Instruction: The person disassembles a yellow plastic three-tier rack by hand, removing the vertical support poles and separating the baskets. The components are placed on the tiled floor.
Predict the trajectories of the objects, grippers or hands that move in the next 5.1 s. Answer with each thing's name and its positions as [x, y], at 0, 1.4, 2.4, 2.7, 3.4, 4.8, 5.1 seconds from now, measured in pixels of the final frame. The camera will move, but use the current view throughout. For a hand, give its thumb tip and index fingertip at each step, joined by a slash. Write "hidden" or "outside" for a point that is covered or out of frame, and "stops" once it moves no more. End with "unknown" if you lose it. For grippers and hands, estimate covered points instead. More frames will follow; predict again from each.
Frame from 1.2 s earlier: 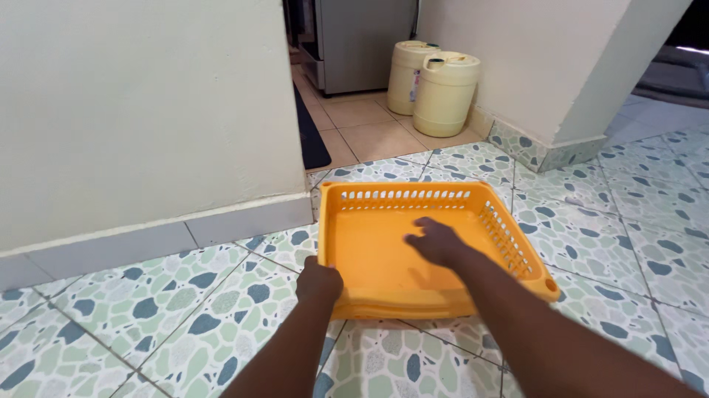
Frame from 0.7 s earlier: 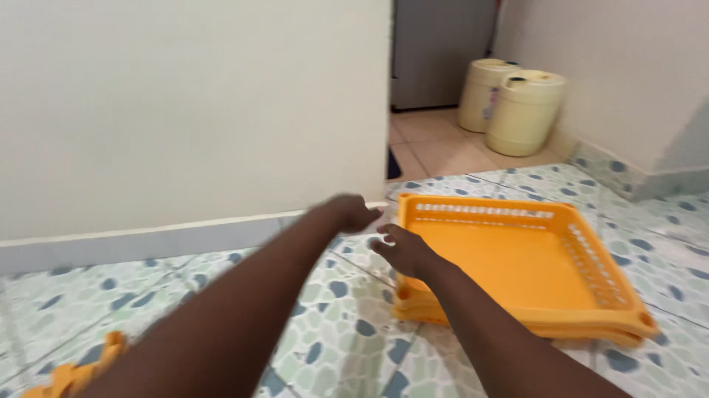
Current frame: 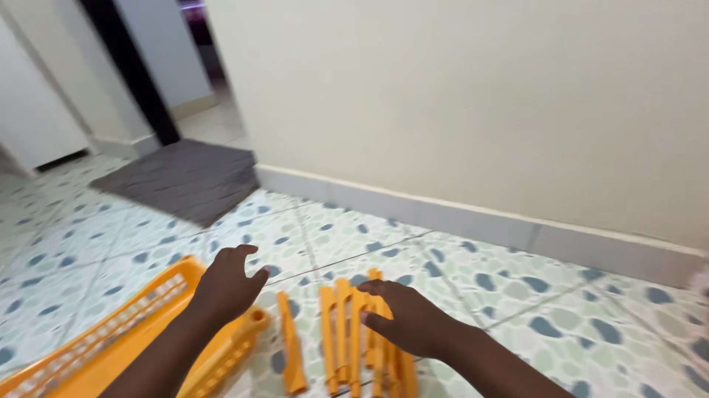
yellow plastic rack basket: [138, 348] [345, 249] [556, 349] [557, 343] [538, 338] [541, 342] [550, 364]
left hand: [266, 271]/[252, 251] [232, 242]/[231, 245] [440, 307]/[431, 316] [465, 313]/[454, 314] [457, 316]/[437, 295] [403, 239]/[384, 237] [431, 259]/[420, 243]
right hand: [363, 317]/[363, 291] [507, 196]/[510, 206] outside outside [615, 350]/[627, 304] outside outside

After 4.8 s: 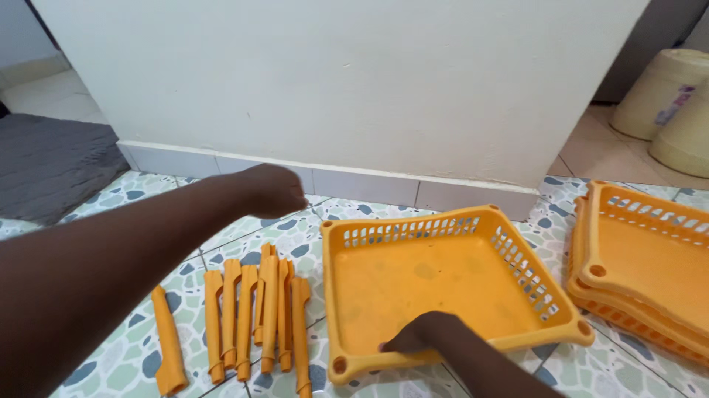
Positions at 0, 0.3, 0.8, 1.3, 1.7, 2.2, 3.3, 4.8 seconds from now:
yellow plastic rack basket: [434, 287] [441, 304] [432, 301] [471, 260] [505, 246] [464, 248] [431, 274] [447, 283]
left hand: [303, 209]/[284, 210] [331, 226]/[320, 212] [349, 299]/[322, 293] [365, 228]/[371, 205] [370, 225]/[375, 204] [351, 231]/[353, 209] [364, 263]/[352, 255] [378, 245]/[355, 232]
right hand: [384, 349]/[403, 343] [383, 359]/[403, 353] [383, 355]/[397, 339] [495, 240]/[529, 227] [417, 209]/[419, 179] [429, 191]/[425, 197] [504, 203]/[497, 208] [466, 219]/[455, 226]

